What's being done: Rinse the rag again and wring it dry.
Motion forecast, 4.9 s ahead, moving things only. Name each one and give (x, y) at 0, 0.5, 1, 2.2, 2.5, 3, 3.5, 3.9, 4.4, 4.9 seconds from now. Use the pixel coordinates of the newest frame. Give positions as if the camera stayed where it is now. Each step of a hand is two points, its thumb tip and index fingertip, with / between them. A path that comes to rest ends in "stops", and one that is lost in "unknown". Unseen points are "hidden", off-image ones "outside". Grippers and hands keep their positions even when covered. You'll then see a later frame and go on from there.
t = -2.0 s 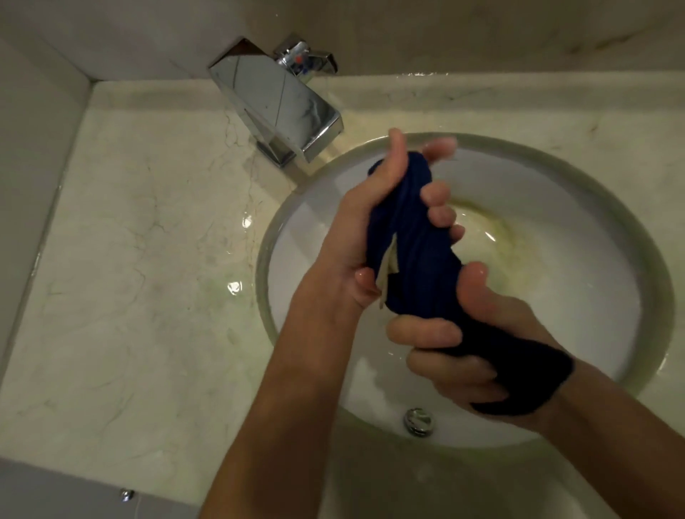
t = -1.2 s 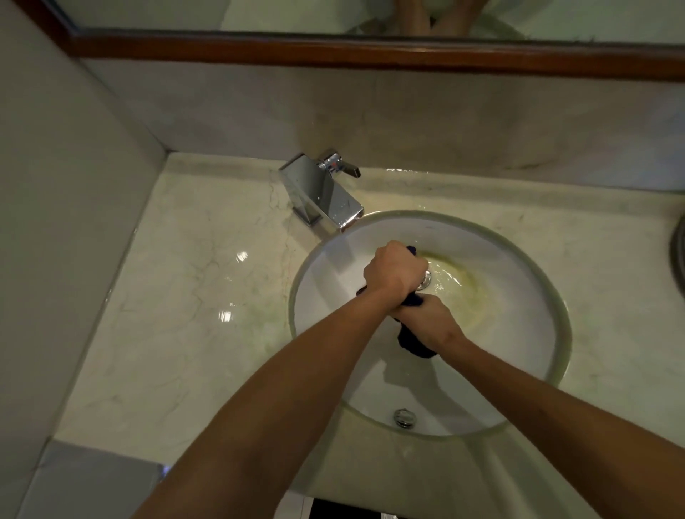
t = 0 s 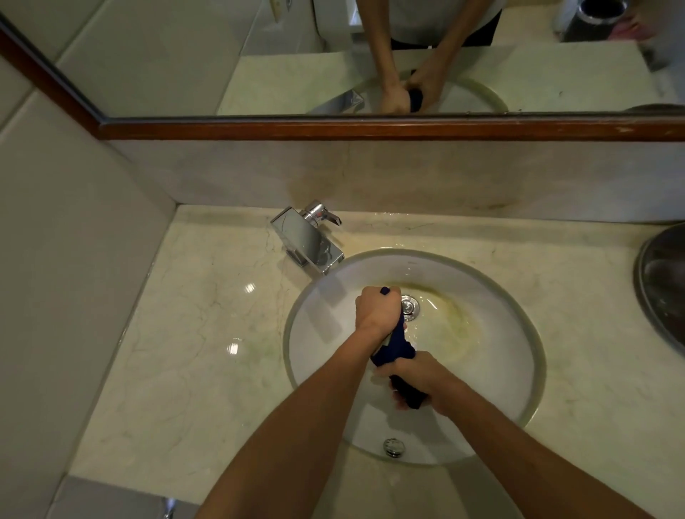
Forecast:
dark blue rag: (397, 349) (406, 342) (420, 340) (464, 308) (453, 294) (465, 262) (480, 245) (453, 315) (476, 280) (606, 258)
left hand: (396, 293)/(397, 309) (398, 295)/(402, 305) (415, 276)/(426, 303) (424, 268)/(440, 268) (417, 246)/(436, 243) (398, 232)/(396, 234) (430, 229)/(438, 227) (451, 145)/(499, 132) outside unknown
right hand: (376, 378)/(387, 376) (397, 372)/(411, 375) (417, 376)/(430, 378) (482, 267)/(468, 260) (480, 268)/(476, 260) (507, 221)/(497, 216) (523, 213)/(511, 211) (476, 247)/(453, 200) (492, 181)/(492, 69) outside

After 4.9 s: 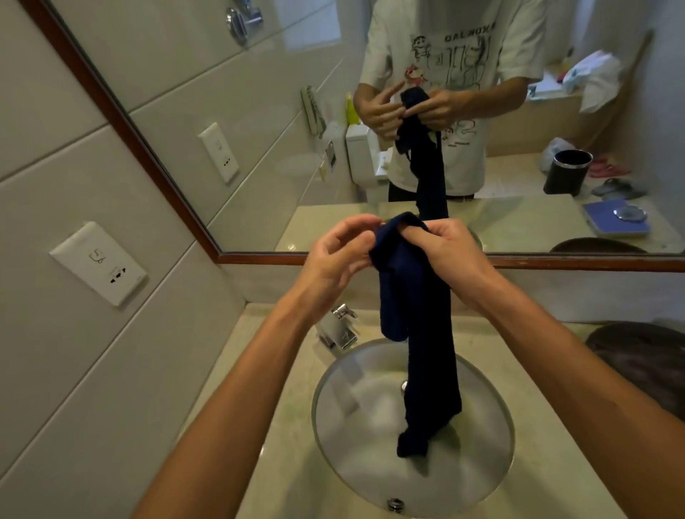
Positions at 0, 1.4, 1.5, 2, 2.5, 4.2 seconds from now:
dark blue rag: (426, 321) (435, 157) (431, 144) (436, 157) hidden (357, 151)
left hand: (382, 234)/(381, 223) outside outside outside unknown
right hand: (397, 223)/(392, 247) (445, 220)/(433, 234) (420, 267)/(409, 286) (443, 326)/(436, 342) unknown

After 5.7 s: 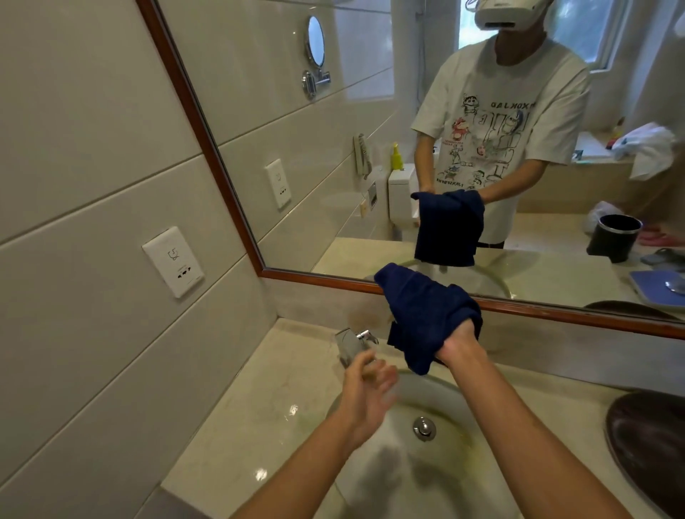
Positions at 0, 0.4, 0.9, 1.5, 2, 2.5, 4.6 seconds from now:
dark blue rag: (426, 312) (427, 318) (431, 329) (426, 324) (421, 334) (433, 338) (423, 349)
left hand: (386, 349)/(395, 363) (385, 342)/(398, 346) (403, 259)/(400, 265) (398, 264)/(390, 269) (399, 320)/(394, 327) (430, 270)/(428, 279) (364, 326)/(363, 326)
right hand: (422, 356)/(413, 310) (417, 326)/(427, 303) (437, 341)/(420, 333) (424, 331)/(418, 322) (432, 339)/(418, 329) (424, 335)/(404, 329) (459, 352)/(456, 339)

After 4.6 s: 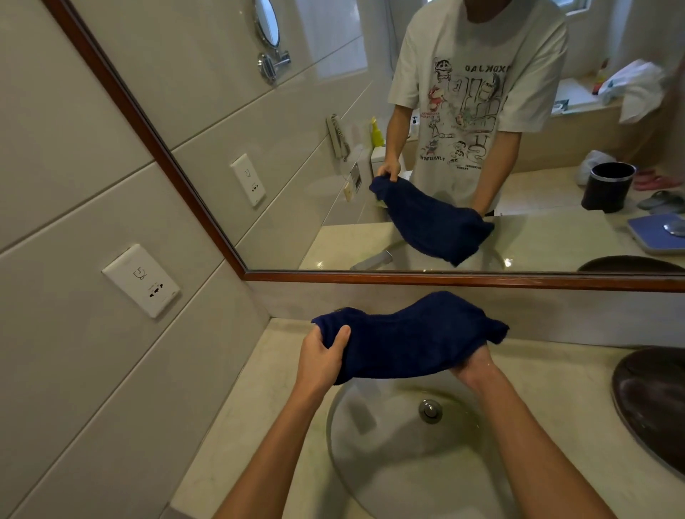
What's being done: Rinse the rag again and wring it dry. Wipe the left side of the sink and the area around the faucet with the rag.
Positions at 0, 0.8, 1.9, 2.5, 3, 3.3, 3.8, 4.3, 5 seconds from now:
dark blue rag: (412, 339) (391, 338) (306, 397) (275, 345) (285, 350) (281, 342) (324, 347) (286, 342) (241, 418)
left hand: (346, 325)/(345, 325) (367, 325)/(373, 321) (295, 396)/(297, 384) (262, 324)/(256, 314) (296, 335)/(286, 327) (290, 329)/(280, 321) (335, 333)/(327, 326) (298, 329)/(288, 321) (256, 406)/(245, 386)
right hand: (452, 336)/(447, 323) (412, 317)/(396, 333) (331, 402)/(329, 389) (292, 301)/(306, 289) (331, 331)/(346, 326) stops

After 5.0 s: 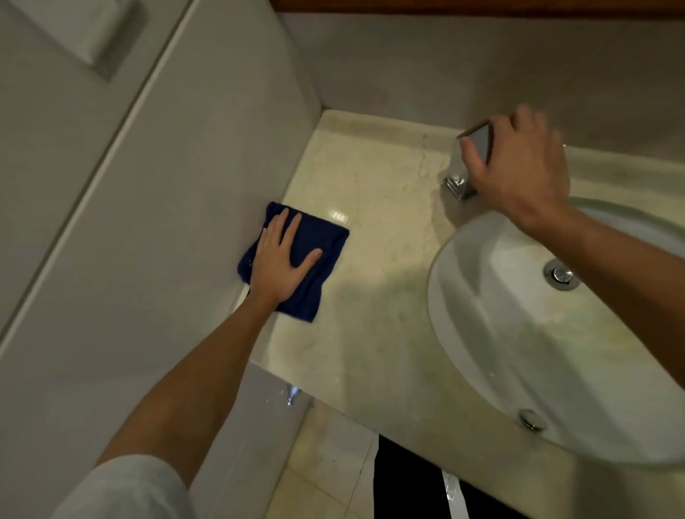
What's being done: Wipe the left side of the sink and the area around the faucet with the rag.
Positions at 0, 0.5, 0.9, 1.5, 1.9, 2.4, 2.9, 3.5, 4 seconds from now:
dark blue rag: (294, 260) (309, 350) (456, 412) (331, 364) (364, 223) (396, 160) (381, 158) (401, 213) (407, 370)
left hand: (316, 248)/(295, 217) (338, 339)/(310, 300) (491, 400)/(450, 348) (369, 340)/(321, 306) (395, 199)/(365, 178) (428, 135)/(399, 122) (413, 137)/(386, 122) (424, 187)/(392, 172) (431, 345)/(400, 310)

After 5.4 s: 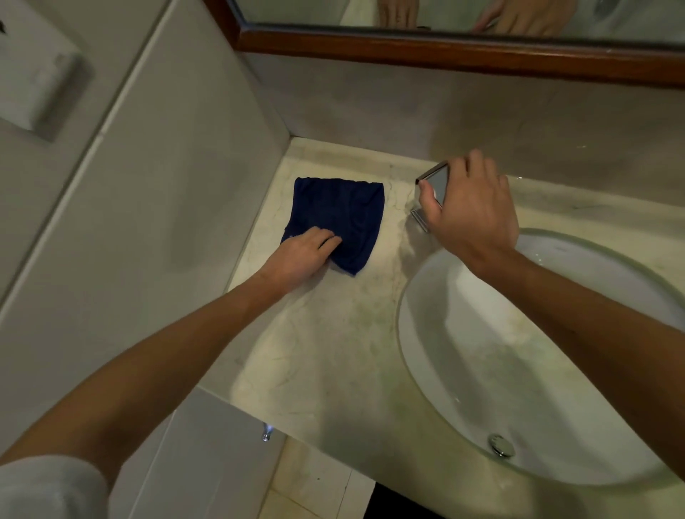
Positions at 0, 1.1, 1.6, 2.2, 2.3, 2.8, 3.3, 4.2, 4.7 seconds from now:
dark blue rag: (336, 219) (390, 167) (413, 168) (400, 165) (397, 163) (431, 161) (419, 166) (502, 180) (670, 220)
left hand: (319, 259)/(330, 238) (415, 182)/(400, 178) (418, 170)/(424, 168) (400, 178)/(393, 168) (399, 177)/(392, 171) (403, 168)/(407, 158) (386, 236)/(390, 219) stops
right hand: (430, 178)/(458, 174) (427, 179)/(452, 175) (427, 180)/(451, 171) (429, 179)/(452, 176) (430, 179)/(453, 176) (500, 150)/(489, 134) (470, 194)/(475, 199) (463, 194)/(460, 185) (625, 230)/(627, 202)

